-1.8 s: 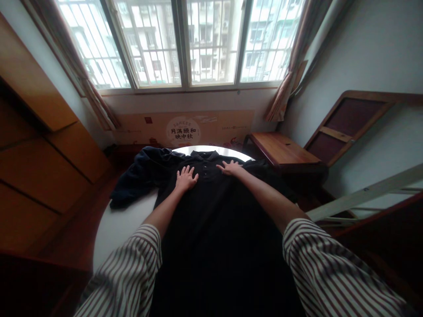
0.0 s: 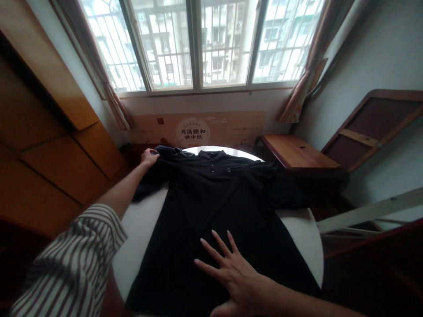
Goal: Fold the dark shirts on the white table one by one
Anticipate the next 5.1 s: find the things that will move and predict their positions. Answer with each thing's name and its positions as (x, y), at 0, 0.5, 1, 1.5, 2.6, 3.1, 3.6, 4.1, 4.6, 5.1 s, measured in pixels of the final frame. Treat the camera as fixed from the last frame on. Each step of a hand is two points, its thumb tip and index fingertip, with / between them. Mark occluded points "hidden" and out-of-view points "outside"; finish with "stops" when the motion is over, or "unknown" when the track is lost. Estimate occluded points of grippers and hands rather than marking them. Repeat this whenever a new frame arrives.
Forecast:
left hand: (158, 155)/(155, 152) (194, 195)/(195, 185) outside/(189, 285) (159, 313)/(169, 299) (119, 300)/(127, 311) (149, 255)/(150, 254) (209, 207)/(209, 198) (208, 207)/(210, 197) unknown
right hand: outside/(197, 260) outside/(195, 270) outside/(243, 308) (257, 315)/(251, 307) (321, 305)/(290, 295) (285, 210)/(285, 211) (258, 163)/(264, 158) (246, 161)/(249, 161) (248, 157)/(249, 153) (223, 168)/(229, 160)

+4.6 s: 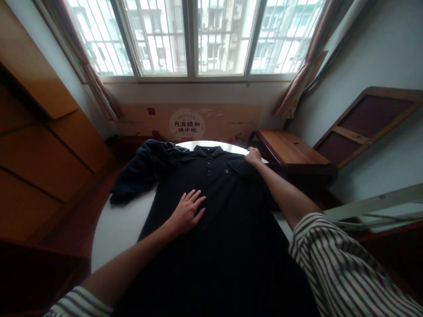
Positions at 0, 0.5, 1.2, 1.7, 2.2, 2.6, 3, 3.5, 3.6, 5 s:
right hand: (247, 153)/(247, 150) (220, 166)/(226, 157) (201, 196)/(202, 184) (200, 197)/(202, 184) (200, 196)/(201, 184) (197, 202)/(197, 187) (198, 200)/(197, 187) (200, 205)/(198, 189) (206, 217)/(202, 199) (254, 256)/(243, 241)

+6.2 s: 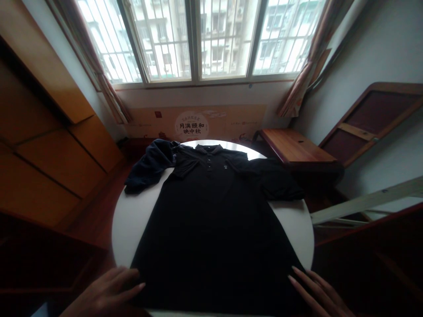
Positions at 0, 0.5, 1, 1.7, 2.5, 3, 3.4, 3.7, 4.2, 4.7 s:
black polo shirt: (211, 211) (211, 220) (212, 220) (213, 187) (211, 188) (210, 211) stops
left hand: (123, 298)/(144, 288) (98, 313)/(112, 302) (125, 212)/(129, 210) (172, 158)/(172, 158) (158, 209)/(173, 205) (138, 251)/(158, 244) (194, 198)/(198, 188) (182, 191)/(185, 181) (163, 199)/(159, 200) (165, 205)/(169, 188)

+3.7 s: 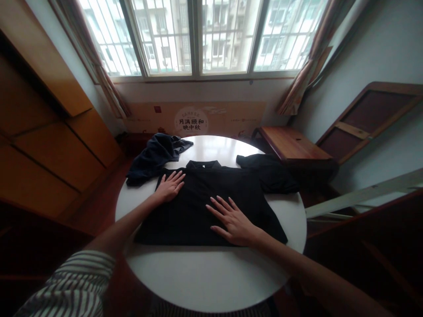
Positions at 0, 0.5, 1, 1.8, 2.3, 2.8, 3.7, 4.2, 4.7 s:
black polo shirt: (210, 203) (210, 203) (209, 203) (239, 202) (239, 200) (240, 200) (241, 203) (242, 201) (211, 189)
left hand: (182, 184)/(186, 175) (165, 191)/(160, 192) (167, 196)/(171, 180) (269, 204)/(257, 182) (261, 246)/(262, 225) (257, 250)/(260, 239) (224, 214)/(221, 220) unknown
right hand: (213, 230)/(206, 206) (211, 227)/(206, 207) (205, 205)/(205, 202) (244, 176)/(246, 176) (250, 179)/(254, 168) (249, 175)/(252, 172) (243, 176)/(245, 173) (228, 238)/(218, 228) (208, 224)/(207, 222)

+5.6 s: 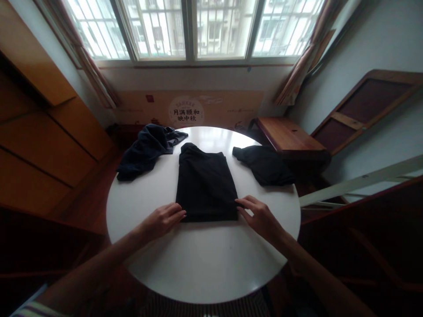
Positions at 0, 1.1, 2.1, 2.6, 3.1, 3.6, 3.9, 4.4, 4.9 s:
left hand: (182, 216)/(187, 214) (231, 224)/(240, 211) (221, 186)/(222, 190) (186, 164)/(191, 160) (187, 164)/(190, 158) (187, 164)/(190, 159) (187, 164)/(190, 159) (189, 165)/(194, 162) (176, 224)/(184, 214)
right hand: (239, 205)/(233, 201) (222, 155)/(223, 157) (208, 160)/(205, 155) (204, 166)/(197, 162) (207, 198)/(204, 184) (218, 155)/(221, 158) (216, 160)/(215, 157) (210, 228)/(202, 207) (204, 226)/(203, 216)

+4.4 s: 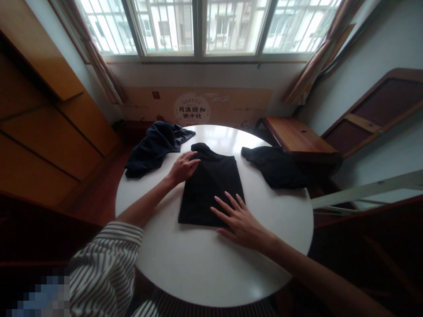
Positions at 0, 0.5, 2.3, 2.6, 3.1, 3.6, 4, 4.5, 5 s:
black polo shirt: (212, 187) (214, 185) (206, 174) (217, 188) (213, 186) (215, 186) (215, 187) (217, 190) (218, 183)
left hand: (197, 165)/(202, 162) (184, 224)/(193, 215) unknown
right hand: (218, 230)/(211, 209) (213, 228)/(211, 218) (242, 195)/(241, 203) (246, 218)/(241, 216) (223, 224)/(217, 200) (241, 179)/(242, 177) (226, 174)/(230, 173) (241, 175)/(247, 156) (234, 168)/(248, 152)

